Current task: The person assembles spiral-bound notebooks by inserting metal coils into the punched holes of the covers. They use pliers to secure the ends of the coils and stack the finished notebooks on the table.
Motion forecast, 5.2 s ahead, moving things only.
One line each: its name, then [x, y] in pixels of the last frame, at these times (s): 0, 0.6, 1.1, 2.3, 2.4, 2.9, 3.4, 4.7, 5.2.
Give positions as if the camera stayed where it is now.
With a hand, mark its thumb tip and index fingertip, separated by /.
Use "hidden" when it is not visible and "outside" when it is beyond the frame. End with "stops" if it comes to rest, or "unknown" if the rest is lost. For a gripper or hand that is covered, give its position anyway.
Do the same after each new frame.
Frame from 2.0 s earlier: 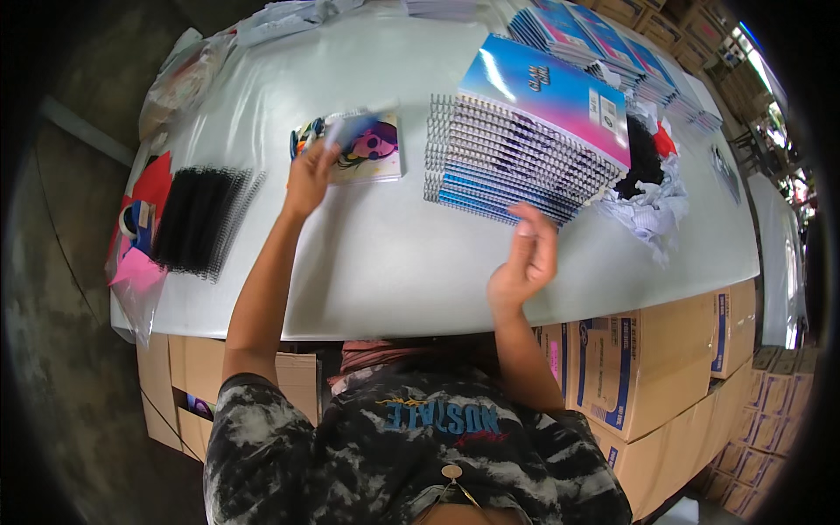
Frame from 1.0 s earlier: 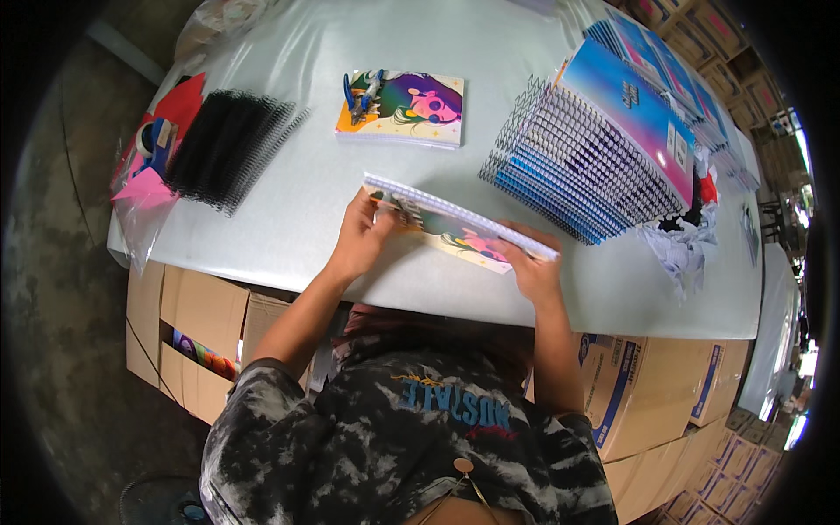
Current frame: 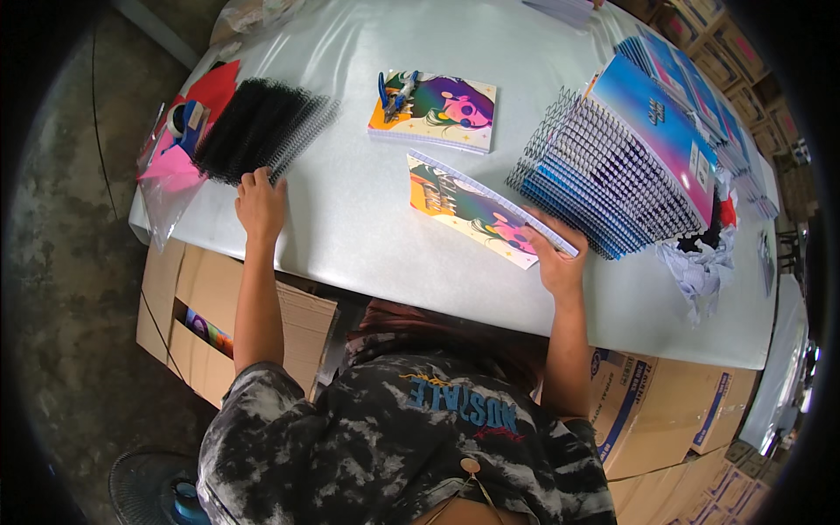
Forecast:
Glam Girl notebook: [483, 210] [487, 207] [489, 204] [489, 224] [485, 219] [474, 232] [451, 256] [471, 246] [464, 268]
black spiral coil: [291, 147] [345, 128] [390, 145] [396, 165] [397, 167] [381, 153] [380, 193] [411, 167] [391, 178]
left hand: [277, 179]/[268, 177] [314, 142]/[325, 120] [396, 142]/[393, 161] [402, 170]/[417, 142] [398, 179]/[409, 152] [421, 263]/[424, 187] [422, 245]/[361, 150] [457, 306]/[460, 226] [481, 303]/[486, 217]
right hand: [524, 231]/[523, 209] [527, 226]/[527, 205] [526, 224]/[526, 203] [518, 243]/[516, 222] [513, 246]/[511, 228] [512, 258]/[507, 235] [480, 282]/[484, 256] [480, 265]/[483, 238] [455, 269]/[457, 238]

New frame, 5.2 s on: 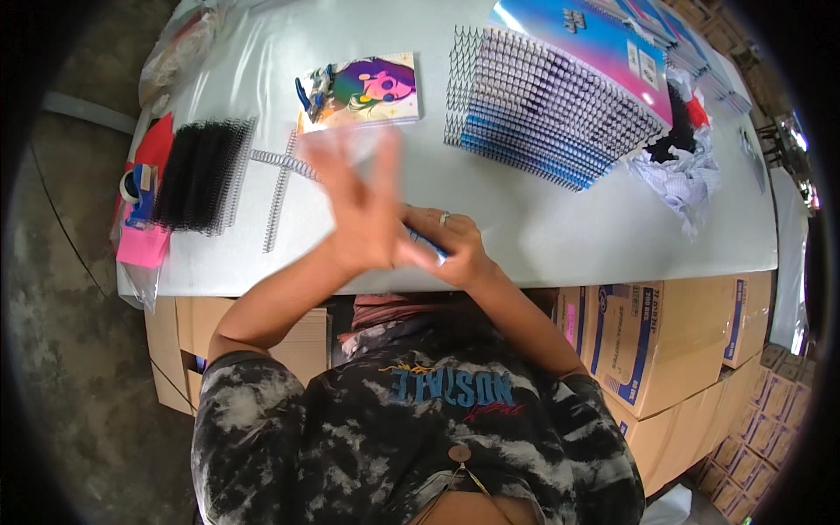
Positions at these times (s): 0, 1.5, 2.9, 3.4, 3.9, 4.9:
Glam Girl notebook: [415, 236] outside [588, 26] stops
Glam Girl notebook: [360, 91] [360, 91] [358, 86] [328, 91] [424, 186] [457, 168]
black spiral coil: [312, 172] [518, 65] [569, 54] stops
black spiral coil: [280, 192] [280, 192] [280, 192] [280, 192] [280, 192] [329, 166]
left hand: [446, 266]/[419, 178] [368, 57]/[299, 12] [384, 116]/[381, 100] [250, 127]/[268, 119] [368, 189]/[368, 160] [330, 189]/[332, 175]
right hand: [410, 239]/[396, 209] [643, 65]/[670, 44] [464, 183]/[464, 156] [485, 171]/[455, 137] [469, 199]/[464, 184] [506, 180]/[508, 160]

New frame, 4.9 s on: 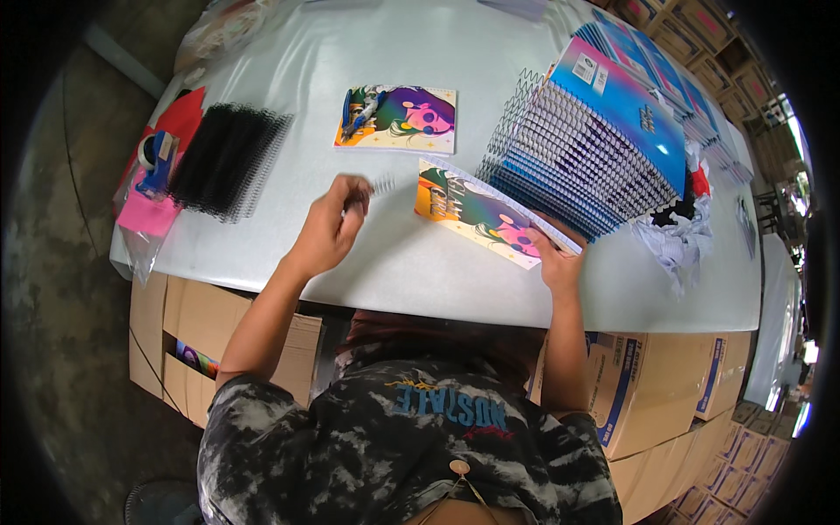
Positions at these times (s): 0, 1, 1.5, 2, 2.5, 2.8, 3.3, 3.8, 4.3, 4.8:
Glam Girl notebook: [488, 214] [487, 215] [485, 215] [485, 225] [464, 229] [460, 232] [446, 240] [424, 250] stops
black spiral coil: [374, 188] [405, 144] [414, 155] [406, 156] [412, 165] [375, 151] [372, 176] [360, 196] [365, 194] [384, 179]
left hand: [364, 209]/[368, 196] [405, 142]/[404, 155] [410, 156]/[394, 179] [393, 191]/[413, 163] [399, 186]/[409, 164] [406, 198]/[417, 146] [407, 267]/[369, 176] [398, 262]/[345, 167] [412, 306]/[406, 236] [425, 284]/[408, 194]
right hand: [526, 232]/[531, 214] [525, 242]/[524, 222] [521, 240]/[523, 219] [517, 246]/[515, 228] [504, 252]/[499, 233] [502, 256]/[497, 235] [481, 266]/[475, 246] [456, 281]/[457, 252] [464, 268]/[458, 246] [451, 271]/[448, 242]

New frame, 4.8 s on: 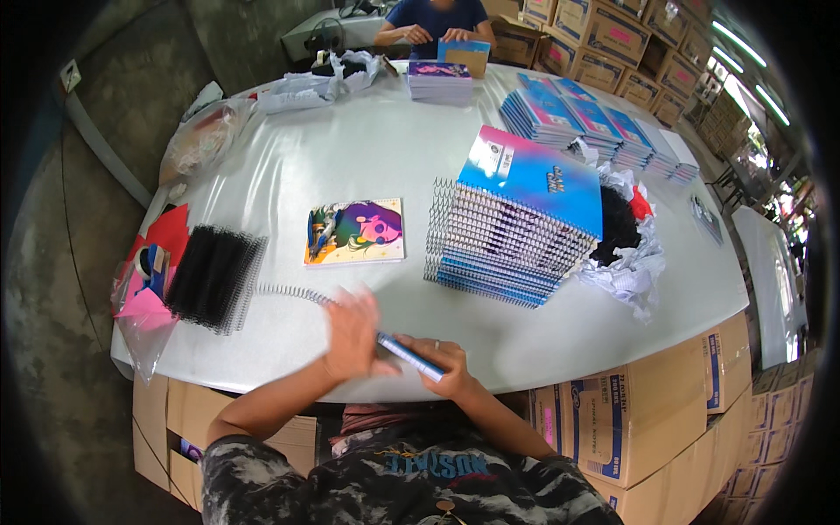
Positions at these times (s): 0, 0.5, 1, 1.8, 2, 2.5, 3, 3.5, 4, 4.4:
Glam Girl notebook: [394, 348] [367, 335] [371, 324] [391, 346] [396, 346] [405, 351] [445, 268] [540, 170] [536, 175] [532, 176]
black spiral coil: [328, 303] [350, 331] [356, 307] [416, 308] [421, 307] [430, 318] [502, 248] [530, 199] [524, 205] [519, 206]
left hand: [391, 374]/[361, 304] [393, 378]/[353, 316] [416, 416]/[409, 368] [357, 302]/[363, 292] [368, 298]/[374, 289] [367, 309]/[367, 302] [392, 247]/[390, 231] [482, 153]/[466, 143] [473, 157]/[453, 180] [441, 151]/[433, 169]
right hand: [414, 360]/[405, 336] [403, 365]/[390, 342] [399, 352]/[393, 326] [381, 306]/[387, 299] [392, 303]/[393, 293] [386, 319]/[391, 304] [567, 267]/[597, 238] [603, 208]/[600, 195] [598, 210]/[596, 211] [599, 221]/[599, 220]

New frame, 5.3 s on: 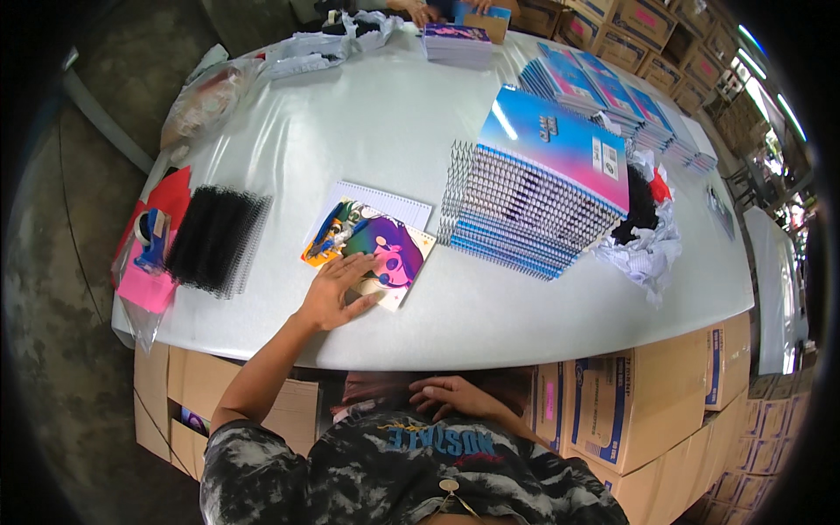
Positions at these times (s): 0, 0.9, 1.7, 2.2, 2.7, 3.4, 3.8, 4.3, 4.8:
Glam Girl notebook: [370, 249] [373, 234] [426, 320] [411, 271] [419, 269] [422, 262] [428, 263] [428, 259] [437, 261]
black spiral coil: hidden hidden hidden hidden hidden [260, 240] [240, 236] [249, 231] [338, 228]
blue-handled pliers: [331, 232] [333, 197] [336, 227] stops
left hand: [375, 300]/[377, 261] [370, 207]/[347, 183] [380, 242]/[382, 222] [365, 268]/[365, 244] [373, 272]/[375, 255] [260, 254]/[255, 252] [235, 247]/[242, 220] [219, 229]/[237, 227] [349, 232]/[347, 237]
right hand: [425, 391]/[412, 389] [424, 381]/[410, 382] [457, 361]/[451, 350] [450, 271]/[452, 258] [449, 289]/[455, 269] [463, 274]/[457, 256] [468, 273]/[464, 256] [465, 273]/[465, 252] [472, 271]/[471, 251]

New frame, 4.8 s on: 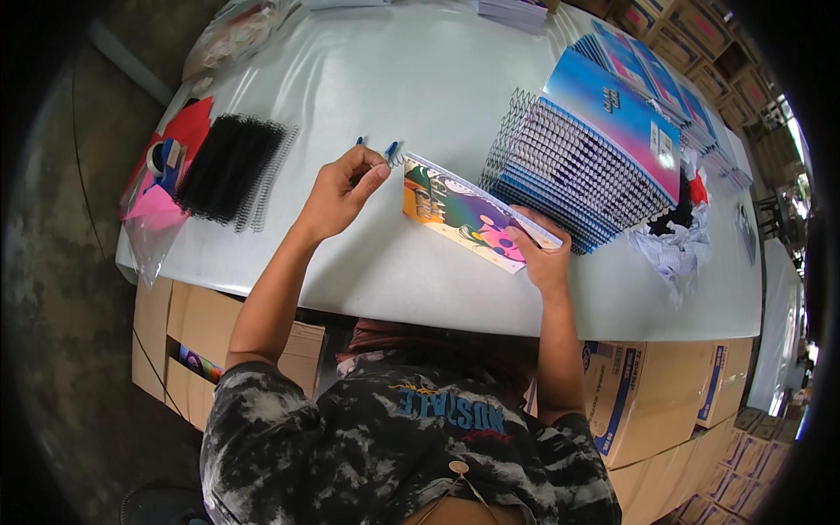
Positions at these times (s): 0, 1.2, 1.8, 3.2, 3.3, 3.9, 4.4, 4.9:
Glam Girl notebook: [475, 214] [465, 228] [447, 246] [417, 265] [400, 279] [465, 235] [462, 249] [430, 274]
black spiral coil: [374, 163] [364, 174] [371, 183] [353, 231] [301, 221] [382, 176] [391, 186] [318, 210]
left hand: [387, 169]/[382, 174] [384, 191]/[390, 173] [383, 203]/[385, 183] [372, 177]/[372, 161] [394, 156]/[390, 142] [383, 181]/[392, 161] [411, 269]/[413, 204] [385, 252]/[321, 165]
right hand: [510, 231]/[512, 210] [499, 248]/[495, 232] [484, 269]/[480, 247] [452, 290]/[446, 276] [432, 302]/[421, 290] [504, 257]/[504, 240] [494, 268]/[489, 251] [457, 292]/[457, 268]

